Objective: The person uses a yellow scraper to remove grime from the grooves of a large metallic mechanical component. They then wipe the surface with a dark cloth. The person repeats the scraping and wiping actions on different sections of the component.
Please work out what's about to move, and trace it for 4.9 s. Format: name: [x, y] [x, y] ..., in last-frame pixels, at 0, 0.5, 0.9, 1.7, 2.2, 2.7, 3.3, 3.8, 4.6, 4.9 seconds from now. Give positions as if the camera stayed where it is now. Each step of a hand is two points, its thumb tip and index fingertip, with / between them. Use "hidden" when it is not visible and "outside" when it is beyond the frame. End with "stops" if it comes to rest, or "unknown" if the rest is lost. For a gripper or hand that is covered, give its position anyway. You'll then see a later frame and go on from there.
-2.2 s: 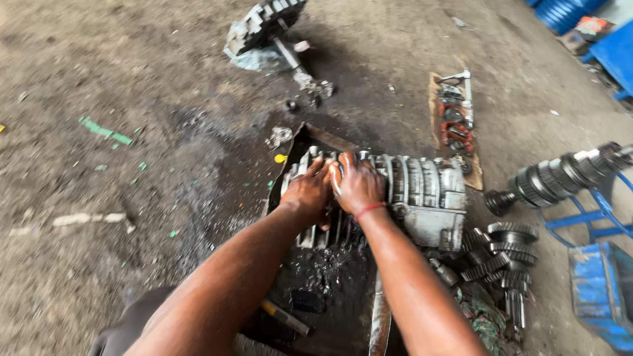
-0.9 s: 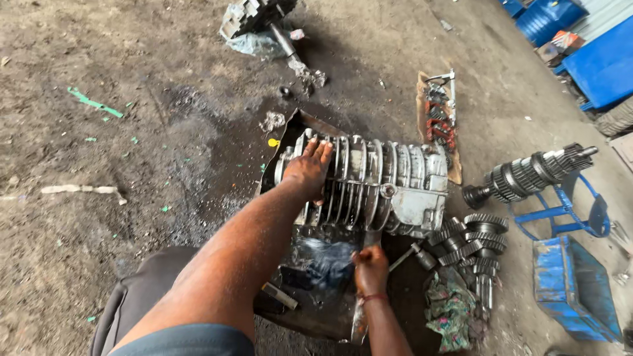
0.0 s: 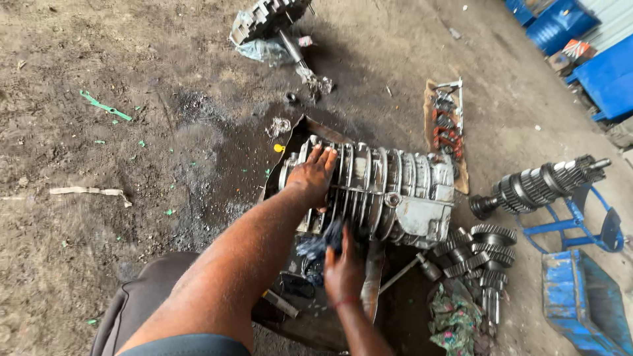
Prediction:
dark cloth: [320, 247] [320, 242] [323, 242] [320, 281] stops
yellow scraper blade: [279, 303] [279, 303] [279, 303] [272, 285] [298, 287] [371, 289] [378, 279] [361, 310] [361, 307] [367, 276]
left hand: [323, 210]/[334, 148] [324, 207]/[335, 147] [324, 208]/[336, 150] [326, 209]/[335, 148] [329, 209]/[337, 147] [330, 195]/[329, 178] [327, 215]/[328, 197] [328, 214]/[331, 194] [334, 205]/[342, 172] [327, 199]/[339, 167]
right hand: [328, 248]/[348, 222] [328, 214]/[357, 189] [337, 236]/[350, 214] [270, 303]/[272, 280] [306, 301]/[305, 289] [363, 283]/[361, 272] [390, 259]/[387, 255] [359, 273]/[362, 264] [361, 289]/[366, 277] [360, 287]/[373, 258]

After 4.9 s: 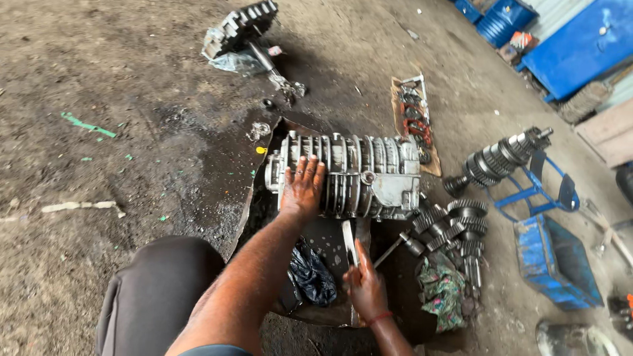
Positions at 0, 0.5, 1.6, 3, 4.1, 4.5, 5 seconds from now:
yellow scraper blade: [351, 252] [363, 198] [358, 236] [337, 248] [438, 156] [448, 159] [438, 134]
left hand: [312, 193]/[320, 163] [308, 202]/[324, 166] [312, 209]/[324, 166] [312, 196]/[323, 167] [315, 201]/[326, 166] [314, 202]/[327, 167] [337, 209]/[328, 168]
right hand: [350, 268]/[359, 242] [349, 222]/[356, 198] [350, 261]/[358, 234] [336, 275]/[342, 254] [426, 175]/[421, 176] [429, 167]/[428, 163] [408, 147]/[410, 143]

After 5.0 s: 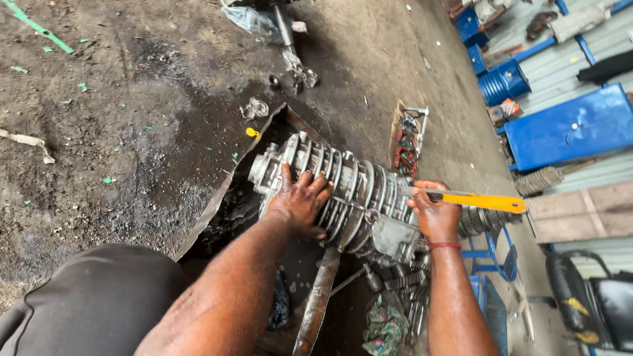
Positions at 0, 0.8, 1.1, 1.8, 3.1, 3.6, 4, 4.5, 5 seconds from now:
yellow scraper blade: [463, 199] [420, 185] [426, 196] [425, 200] [443, 256] [437, 239] [468, 232] [457, 253] [436, 234]
left hand: [324, 236]/[327, 185] [349, 220]/[336, 194] [347, 220]/[335, 194] [350, 221]/[338, 193] [344, 216]/[329, 186] stops
right hand: [415, 191]/[418, 188] [391, 181]/[394, 179] [393, 187]/[396, 184] [395, 188]/[393, 184] [416, 221]/[417, 217] [417, 216]/[414, 210] [420, 218]/[423, 219] [418, 220]/[427, 215] [414, 219]/[415, 214]

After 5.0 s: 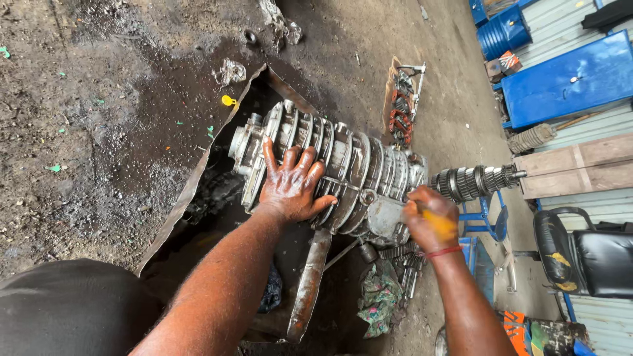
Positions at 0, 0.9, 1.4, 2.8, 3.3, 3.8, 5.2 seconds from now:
yellow scraper blade: [433, 219] [463, 233] [448, 215] [455, 238] [462, 235] [415, 197] [465, 211]

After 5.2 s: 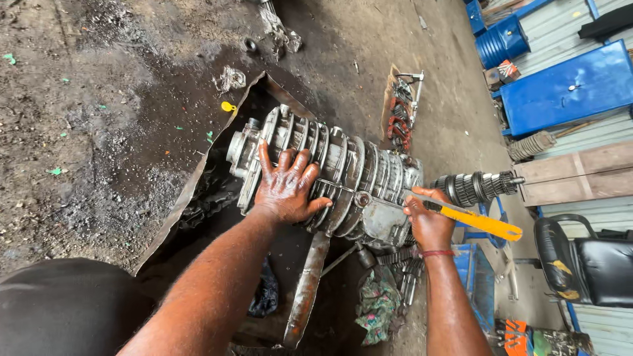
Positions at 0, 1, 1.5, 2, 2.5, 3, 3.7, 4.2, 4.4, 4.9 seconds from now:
yellow scraper blade: [462, 215] [445, 216] [446, 216] [435, 220] [464, 200] [439, 221] [447, 223] [479, 225] [466, 197] [409, 209]
right hand: [412, 201]/[416, 194] [411, 205]/[414, 199] [406, 199]/[410, 197] [406, 200]/[408, 195] [417, 190]/[420, 181] [409, 200]/[408, 192] [412, 206]/[413, 199] [426, 193]/[430, 188] [411, 177]/[412, 170] [383, 182]/[380, 176]

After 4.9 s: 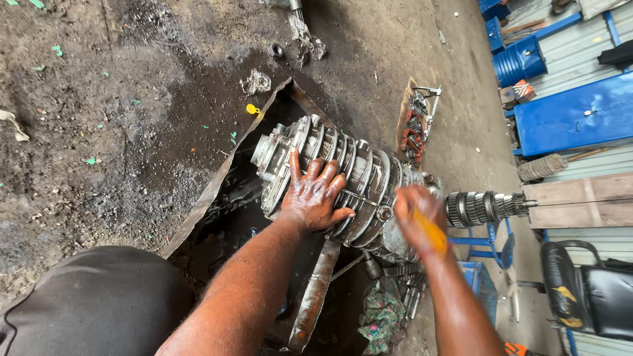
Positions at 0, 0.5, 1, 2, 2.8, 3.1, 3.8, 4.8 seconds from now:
yellow scraper blade: [425, 226] hidden hidden [430, 184] [421, 212] [420, 205] [430, 212] [443, 161]
right hand: [401, 197]/[398, 191] [401, 194]/[395, 187] [399, 201]/[392, 192] [400, 184]/[397, 177] [399, 194]/[391, 189] [398, 198]/[392, 192] [400, 199]/[394, 193] [410, 166]/[407, 160]

